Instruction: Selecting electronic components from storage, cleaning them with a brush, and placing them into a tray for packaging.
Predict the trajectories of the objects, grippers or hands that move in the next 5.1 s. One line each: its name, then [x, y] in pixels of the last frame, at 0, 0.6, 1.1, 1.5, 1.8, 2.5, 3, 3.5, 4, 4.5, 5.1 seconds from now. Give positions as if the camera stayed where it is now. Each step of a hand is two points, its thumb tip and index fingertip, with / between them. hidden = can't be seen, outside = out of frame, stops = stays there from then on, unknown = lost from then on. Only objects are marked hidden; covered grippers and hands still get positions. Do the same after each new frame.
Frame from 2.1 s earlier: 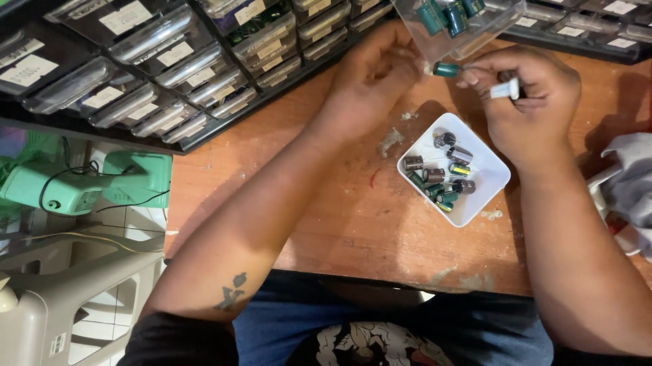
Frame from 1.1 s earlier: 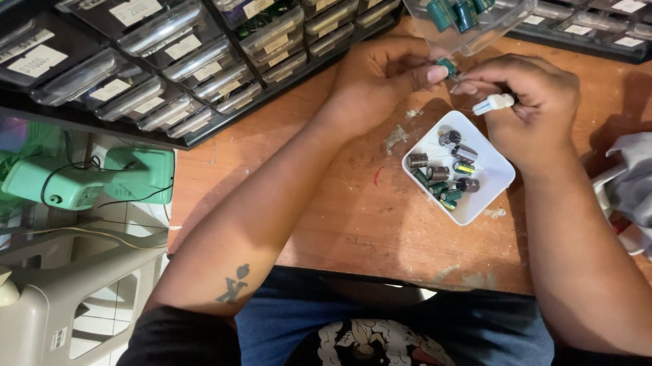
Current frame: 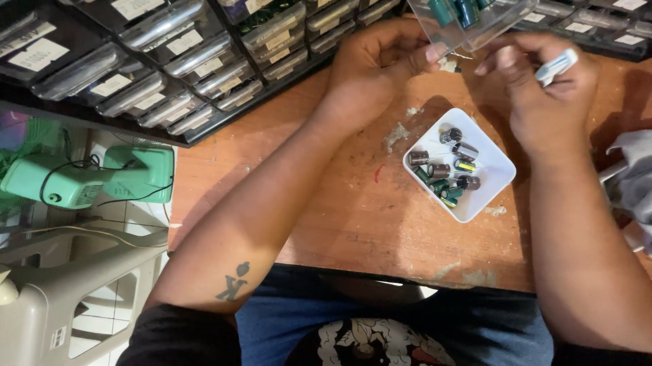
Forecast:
white toothbrush: [554, 68] [512, 81] [505, 83] [514, 41] [490, 56] [476, 69] [489, 46] [475, 55] [476, 71] [465, 66] [453, 82]
green capacitor: [440, 49] [447, 61] [449, 58] [438, 46] [452, 70] [445, 69] [446, 63] [449, 58] [443, 58] [446, 55] [450, 66]
left hand: [440, 54]/[440, 37] [441, 65]/[438, 50] [448, 70]/[446, 39] [429, 52]/[432, 27] [451, 84]/[451, 63] [448, 84]/[444, 65] [445, 78]/[428, 75] [441, 73]/[451, 63] [434, 65]/[444, 59] [435, 72]/[443, 55] [437, 76]/[448, 59]
right hand: [499, 51]/[495, 50] [456, 72]/[469, 68] [456, 74]/[467, 75] [533, 53]/[505, 49] [506, 60]/[507, 61] [492, 59]/[496, 63] [490, 52]/[499, 58] [474, 57]/[486, 63] [470, 65]/[483, 63] [465, 66]/[479, 59] [456, 82]/[470, 71]

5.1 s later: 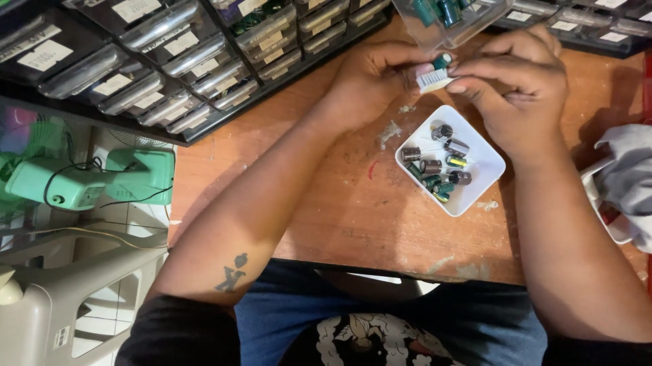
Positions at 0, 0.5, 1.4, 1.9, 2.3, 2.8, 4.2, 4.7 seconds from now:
white toothbrush: [444, 78] [456, 64] [444, 72] [460, 57] [479, 42] [497, 27] [502, 184] [458, 206]
green capacitor: [441, 62] [439, 50] [434, 57] [427, 47] [425, 41] [436, 55] hidden hidden
green capacitor: [431, 181] [431, 181] [431, 181] [431, 181] [431, 181] [431, 181] [431, 181] [447, 165]
left hand: [428, 73]/[439, 56] [427, 67]/[437, 49] [426, 64]/[424, 64] [428, 63]/[420, 44] [427, 59]/[418, 33] [434, 70]/[427, 59] [433, 75]/[442, 54] [430, 73]/[443, 53]
right hand: [446, 78]/[460, 67] [457, 64]/[473, 55] [453, 69]/[466, 60] [457, 53]/[471, 47] [474, 39]/[485, 37] [512, 28]/[504, 38] [493, 167]/[483, 138] [473, 203]/[444, 179]

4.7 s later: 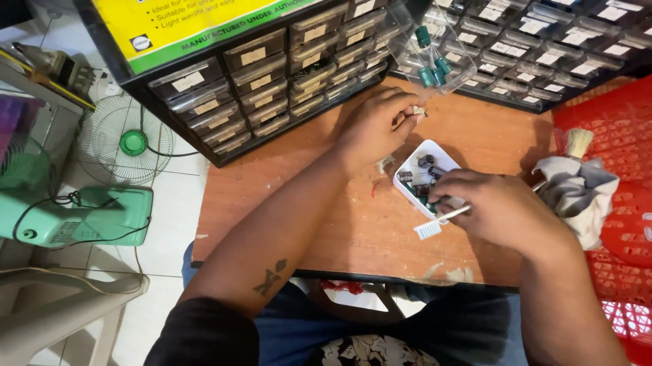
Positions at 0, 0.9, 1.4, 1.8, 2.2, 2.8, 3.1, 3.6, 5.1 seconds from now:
white toothbrush: [444, 219] [548, 136] [510, 118] [492, 126] [460, 136] [474, 133] [485, 107] [458, 114] [456, 121]
green capacitor: [436, 183] [466, 149] [452, 119] [455, 124] [452, 124] [448, 123] [445, 117] stops
left hand: [417, 118]/[425, 104] [458, 164]/[461, 143] [447, 134]/[447, 124] [455, 140]/[447, 122] [445, 138]/[441, 120] [443, 137]/[439, 123] [434, 132]/[435, 113] [433, 126]/[438, 114] [428, 120]/[442, 104]
right hand: [455, 216]/[432, 197] [468, 162]/[473, 142] [545, 123]/[485, 115] [499, 130]/[492, 124] [480, 131]/[481, 129] [489, 123]/[487, 124] [500, 106]/[492, 123] [472, 114]/[467, 131] [476, 111]/[471, 126]

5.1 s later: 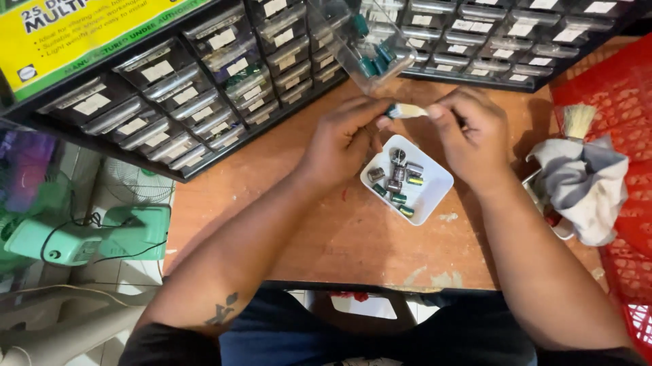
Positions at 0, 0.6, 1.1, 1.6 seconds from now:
white toothbrush: [420, 112] [421, 112] [435, 101] [440, 88]
right hand: [437, 98]/[438, 115] [440, 97]/[442, 113] [446, 91]/[444, 111] [449, 90]/[454, 109]

